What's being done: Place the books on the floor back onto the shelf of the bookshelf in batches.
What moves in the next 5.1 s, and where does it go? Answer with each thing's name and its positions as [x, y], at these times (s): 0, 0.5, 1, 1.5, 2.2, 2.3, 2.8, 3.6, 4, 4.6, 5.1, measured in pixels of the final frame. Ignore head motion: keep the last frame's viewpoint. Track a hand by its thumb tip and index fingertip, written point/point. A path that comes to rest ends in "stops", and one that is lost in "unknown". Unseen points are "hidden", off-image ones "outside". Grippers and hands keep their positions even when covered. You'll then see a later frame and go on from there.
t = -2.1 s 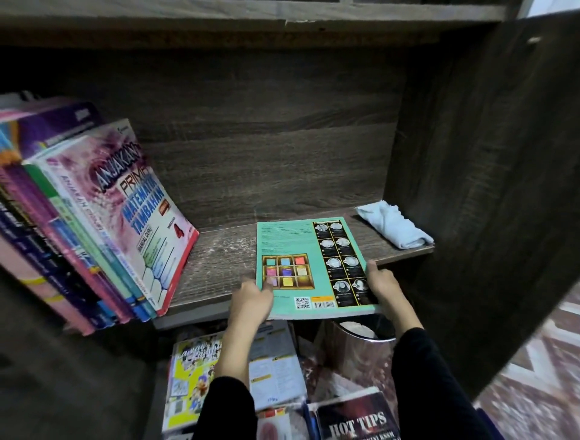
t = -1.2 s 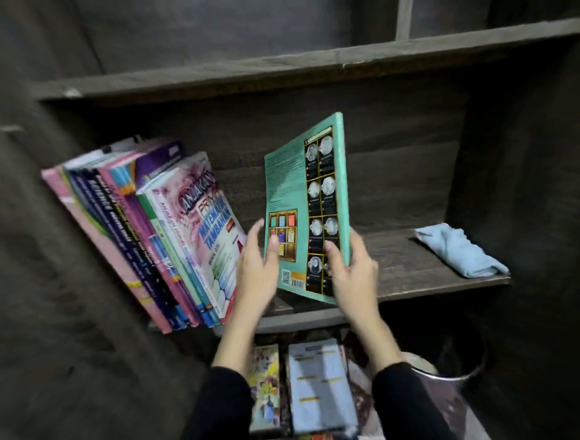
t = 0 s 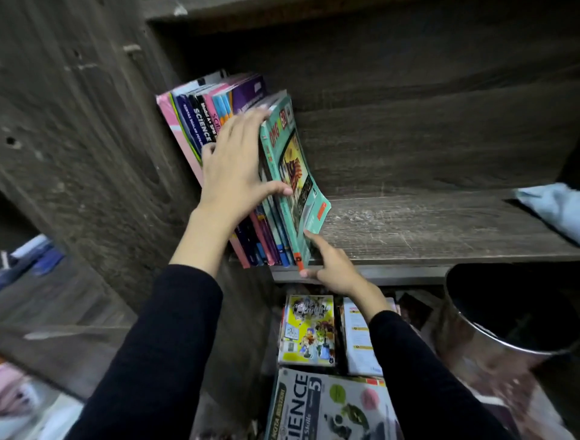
white Science Process Skills book: [331, 408] [331, 408] [331, 408] [331, 408] [342, 427] [344, 432] outside [382, 400] outside [464, 259] [457, 259]
left hand: [295, 187]/[266, 106] [285, 177]/[261, 104] [281, 175]/[258, 106] [339, 324]/[339, 319] [351, 408]/[341, 371] [351, 413]/[342, 374] [352, 426]/[343, 387] [387, 376]/[364, 329] [484, 272]/[411, 192] [414, 268]/[408, 277] [409, 265]/[404, 274]
right hand: [299, 272]/[305, 229] [299, 265]/[307, 238] [300, 263]/[308, 240] [359, 357]/[361, 345] [363, 414]/[370, 375] [363, 419]/[371, 379] [367, 435]/[371, 393] [411, 379]/[419, 367] [575, 322]/outside [485, 283]/[483, 283] [436, 300]/[464, 247]

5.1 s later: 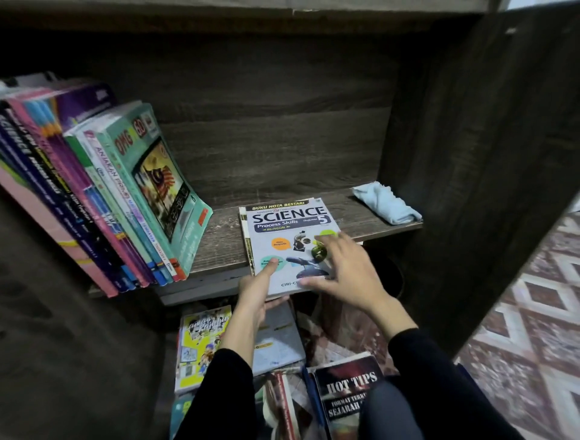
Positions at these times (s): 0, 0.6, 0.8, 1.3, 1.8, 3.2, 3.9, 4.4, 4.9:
white Science Process Skills book: [295, 245] [365, 189] hidden hidden hidden hidden hidden hidden hidden
orange Superb Matematik book: hidden [318, 201] [326, 217] [330, 228] [326, 226] [227, 163] [163, 185] [165, 186] [168, 188]
left hand: [279, 258]/[278, 268] [271, 228]/[286, 236] [306, 223]/[304, 241] [311, 253]/[309, 248] [309, 254]/[307, 248] [203, 180]/[161, 152] [148, 175]/[110, 122] [156, 195]/[113, 120] [155, 188]/[109, 126]
right hand: [297, 283]/[317, 236] [332, 214]/[339, 210] [343, 221]/[353, 219] [332, 238]/[335, 243] [337, 236]/[407, 241] [243, 209]/[250, 177] [160, 257]/[160, 208] [177, 282]/[175, 224] [177, 273]/[184, 242]

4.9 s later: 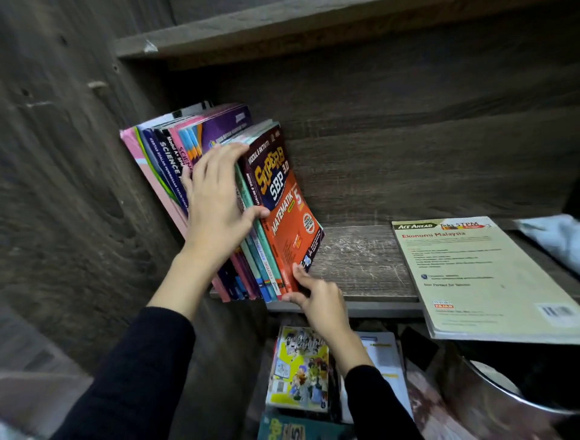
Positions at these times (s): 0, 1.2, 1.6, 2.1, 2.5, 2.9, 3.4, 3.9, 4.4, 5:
orange Superb Matematik book: [284, 207] [284, 204] [309, 198] stops
Ekonomi Malaysia book: [476, 275] [476, 275] [490, 279] [470, 278] [468, 280] [464, 282] [440, 280] [421, 213] [291, 182] [286, 200]
left hand: [272, 208]/[241, 147] [267, 201]/[240, 136] [352, 272]/[347, 256] [445, 288]/[415, 301] [432, 292]/[405, 310] [420, 293]/[401, 305] [374, 277]/[376, 287] [337, 247]/[334, 244] [306, 136]/[254, 70] [279, 202]/[252, 133]
right hand: [282, 294]/[292, 260] [305, 277]/[300, 250] [443, 253]/[449, 247] [532, 293]/outside [524, 306]/[570, 301] [517, 310]/[571, 304] [484, 278]/[475, 285] [437, 259]/[440, 229] [298, 266]/[299, 210] [286, 287]/[290, 233]

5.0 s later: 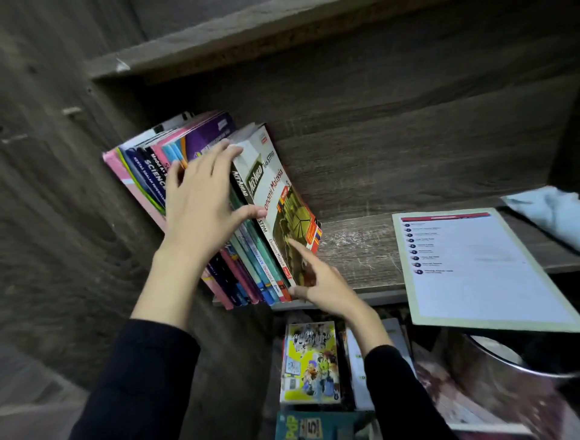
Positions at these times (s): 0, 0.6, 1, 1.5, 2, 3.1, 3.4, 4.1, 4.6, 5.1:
white Science Process Skills book: [473, 268] [473, 268] [473, 268] [473, 268] [460, 266] [401, 180] [303, 185] [274, 199] [280, 202] [283, 198]
left hand: [270, 206]/[236, 141] [259, 190]/[230, 138] [252, 179]/[228, 137] [253, 197]/[213, 148] [395, 274]/[378, 297] [330, 237]/[312, 220] [319, 168]/[245, 133] [256, 192]/[219, 130] [267, 209]/[239, 142] [264, 202]/[233, 143]
right hand: [288, 288]/[285, 234] [305, 283]/[297, 248] [308, 283]/[298, 249] [309, 271]/[302, 251] [506, 248]/[538, 244] [429, 228]/[425, 216] [340, 245]/[329, 206] [285, 279]/[281, 228] [300, 289]/[298, 256] [301, 280]/[303, 256]

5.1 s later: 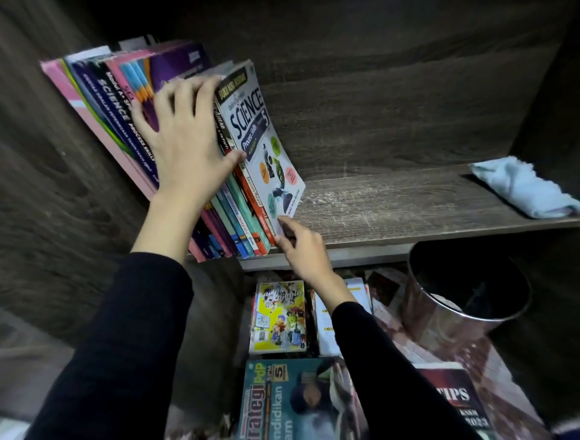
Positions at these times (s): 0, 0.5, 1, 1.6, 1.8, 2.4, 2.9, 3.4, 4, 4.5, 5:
teal Pendidikan Islam book: [301, 401] [301, 401] [301, 401] [306, 406] [307, 414] [302, 416] [300, 414] [324, 384] outside [481, 178] [428, 205]
left hand: [243, 146]/[211, 73] [265, 179]/[252, 140] [321, 357]/[315, 356] [323, 393]/[306, 354] [322, 399]/[306, 362] [316, 399]/[295, 361] [321, 397]/[289, 383] [339, 373]/[313, 340] [448, 221]/[351, 80] [419, 216]/[421, 225] [394, 225]/[402, 237]
right hand: [277, 234]/[280, 211] [317, 239]/[311, 228] [364, 379]/[371, 380] [331, 388]/[350, 395] [331, 394]/[358, 386] [325, 395]/[348, 382] [324, 398]/[331, 387] [346, 358]/[358, 341] [528, 232]/[555, 238] [497, 182]/[493, 200] [448, 219]/[493, 256]

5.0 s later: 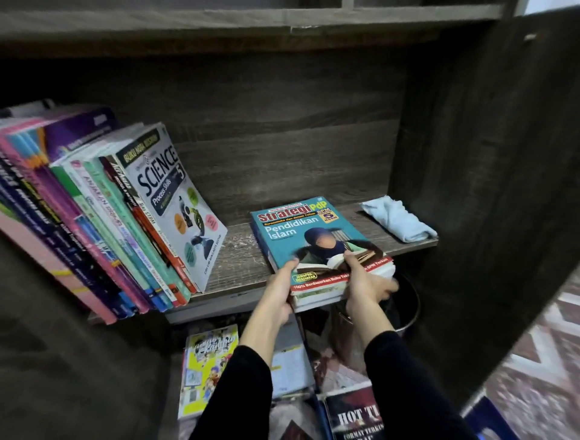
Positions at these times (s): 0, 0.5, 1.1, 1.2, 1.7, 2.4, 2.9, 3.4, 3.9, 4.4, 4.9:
teal Pendidikan Islam book: [315, 243] [309, 233] [416, 207] hidden hidden hidden hidden hidden hidden hidden hidden
blue and white Fokus Kimia book: [319, 302] [312, 283] [324, 222] [320, 237] [315, 243] [310, 243] [299, 242] [194, 155] [150, 181] [178, 199] [181, 202]
blue and white Fokus book: [319, 293] [312, 273] [340, 277] [344, 278] [366, 282] [325, 249] stops
left hand: [302, 261]/[310, 270] [291, 231]/[307, 241] [285, 234]/[301, 240] [282, 244]/[295, 253] [291, 268]/[291, 267] [292, 268]/[291, 271] [260, 270]/[266, 263] [182, 154]/[141, 134] [146, 180]/[70, 132] [173, 203]/[106, 138] [171, 208]/[116, 149]
right hand: [344, 250]/[382, 276] [328, 274]/[325, 235] [346, 223]/[361, 225] [338, 234]/[350, 239] [331, 254]/[340, 270] [328, 253]/[369, 230] [320, 249]/[320, 244] [231, 234]/[236, 188] [178, 274]/[172, 217] [184, 280]/[181, 227] [208, 289]/[204, 241]

